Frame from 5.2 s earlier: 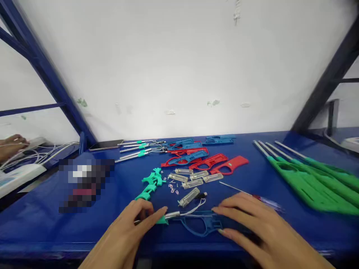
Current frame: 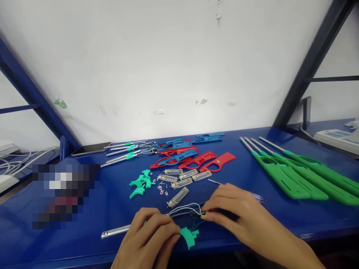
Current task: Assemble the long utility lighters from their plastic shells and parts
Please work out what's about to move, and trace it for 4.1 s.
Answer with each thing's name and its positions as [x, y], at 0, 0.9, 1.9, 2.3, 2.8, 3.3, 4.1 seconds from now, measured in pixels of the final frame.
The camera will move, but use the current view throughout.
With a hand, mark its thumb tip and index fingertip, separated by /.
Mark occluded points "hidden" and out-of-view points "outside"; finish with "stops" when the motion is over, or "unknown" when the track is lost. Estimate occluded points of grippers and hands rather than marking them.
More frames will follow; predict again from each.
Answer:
green plastic trigger: [189, 237] [194, 232] [197, 233] [187, 218] [191, 219] [192, 219] [194, 220]
left hand: [172, 227]/[183, 232] [177, 229]/[186, 226] [180, 228]/[188, 228] [170, 221]/[179, 218] [173, 219]/[183, 219] [174, 219]/[184, 218] [179, 215]/[187, 220]

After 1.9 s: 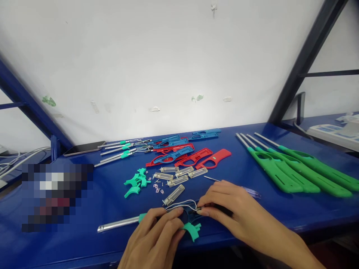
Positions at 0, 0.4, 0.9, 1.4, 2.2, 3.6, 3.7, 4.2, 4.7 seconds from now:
metal nozzle tube with green collar and wires: [144, 217] [144, 219] [142, 226] [142, 226] [146, 224] [147, 220] [148, 220] [146, 222] [145, 224]
green plastic trigger: [192, 230] [182, 216] [186, 217] [188, 217] stops
left hand: [174, 226]/[183, 226] [165, 219]/[174, 216] [169, 217]/[178, 217] [170, 217]/[179, 215] [174, 213]/[183, 217] [164, 210]/[183, 208] [166, 209]/[184, 208] [165, 212]/[185, 212] [179, 223]/[189, 213]
right hand: [198, 210]/[199, 213] [198, 212]/[198, 215] [198, 217]/[198, 217] [199, 217]/[201, 218] [201, 214]/[204, 217] [199, 219]/[205, 220] [199, 218]/[204, 218] [200, 219]/[201, 220] [204, 222]/[204, 225]

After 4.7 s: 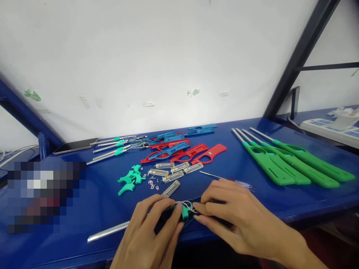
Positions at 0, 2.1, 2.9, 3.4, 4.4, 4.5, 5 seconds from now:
metal nozzle tube with green collar and wires: [139, 221] [139, 217] [141, 213] [142, 214] stops
left hand: [173, 219]/[183, 209] [152, 220]/[156, 215] [141, 214]/[156, 216] [130, 225]/[160, 217] [153, 212]/[171, 206] [154, 211]/[171, 208] [151, 217]/[173, 210]
right hand: [198, 217]/[199, 220] [208, 243]/[201, 229] [187, 224]/[175, 210] [187, 225]/[176, 211] [185, 228]/[173, 207] [185, 227]/[174, 207] [186, 226]/[179, 214]

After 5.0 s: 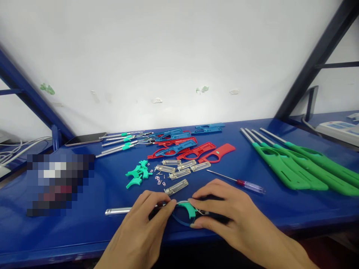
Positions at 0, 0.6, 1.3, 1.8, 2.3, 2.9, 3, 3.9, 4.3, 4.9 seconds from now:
metal nozzle tube with green collar and wires: [151, 208] [151, 210] [143, 214] stops
clear fuel tank: [177, 187] [177, 187] [176, 189] [184, 172] [194, 167] [190, 166] stops
small white plastic lever: hidden hidden hidden hidden hidden [173, 166] [175, 166] [177, 166] [177, 167] [179, 170]
left hand: [158, 211]/[180, 206] [170, 217]/[179, 203] [136, 175]/[145, 179] [151, 179]/[156, 181] [151, 173]/[152, 182] [170, 169]/[171, 177] [173, 169]/[174, 176] [171, 166]/[175, 174] [171, 169]/[174, 177] [170, 174]/[179, 182]
right hand: [193, 223]/[187, 211] [194, 222]/[188, 202] [183, 190]/[174, 184] [192, 170]/[186, 177] [196, 165]/[193, 172] [193, 169]/[187, 171] [192, 170]/[187, 172] [191, 169]/[182, 169] [193, 167]/[181, 167] [196, 165]/[182, 174]

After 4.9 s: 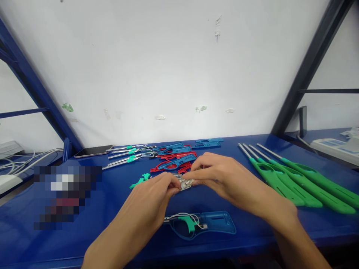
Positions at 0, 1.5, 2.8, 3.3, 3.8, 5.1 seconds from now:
metal nozzle tube with green collar and wires: [166, 220] [166, 220] [166, 220] [166, 220] [166, 220] [154, 221]
clear fuel tank: [190, 182] [188, 177] [189, 178] [189, 177] [185, 178] [210, 220]
small white plastic lever: [180, 184] [176, 180] [178, 178] [177, 178] [174, 179] [207, 228]
left hand: [172, 187]/[180, 195] [180, 177]/[169, 183] [186, 175]/[183, 182] [181, 172]/[173, 170] [175, 173]/[152, 180] [175, 216]/[189, 215]
right hand: [195, 179]/[183, 187] [196, 175]/[183, 174] [194, 178]/[182, 177] [192, 178]/[181, 173] [195, 177]/[180, 178] [208, 216]/[194, 216]

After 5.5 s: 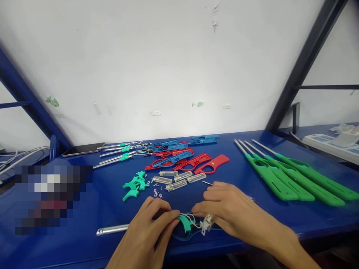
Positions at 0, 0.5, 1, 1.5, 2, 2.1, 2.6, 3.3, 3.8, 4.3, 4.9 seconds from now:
metal nozzle tube with green collar and wires: [146, 225] [145, 226] [146, 224] [145, 226] [143, 229] [143, 229] [143, 227] [142, 231] [142, 232] stops
clear fuel tank: [208, 222] [206, 224] [207, 229] [205, 221] [202, 215] [205, 201] [205, 204] [205, 204] [205, 205] [204, 207] [203, 211]
small white plastic lever: [204, 232] [202, 234] [204, 240] [200, 232] [198, 224] [198, 201] [194, 204] [194, 204] [194, 205] [193, 207] [192, 209]
left hand: [170, 216]/[184, 216] [169, 216]/[181, 218] [169, 214]/[182, 217] [171, 216]/[182, 217] [182, 204]/[188, 212] [181, 204]/[187, 211] [181, 207]/[193, 210] [184, 209]/[191, 213] [184, 210]/[191, 215] [183, 211]/[188, 220] [180, 215]/[188, 225]
right hand: [207, 208]/[193, 217] [206, 207]/[191, 217] [198, 214]/[200, 224] [193, 208]/[192, 213] [195, 209]/[190, 205] [198, 210]/[194, 198] [199, 209]/[198, 208] [199, 209]/[197, 207] [199, 212]/[198, 210] [199, 213]/[202, 212] [198, 217]/[199, 216]

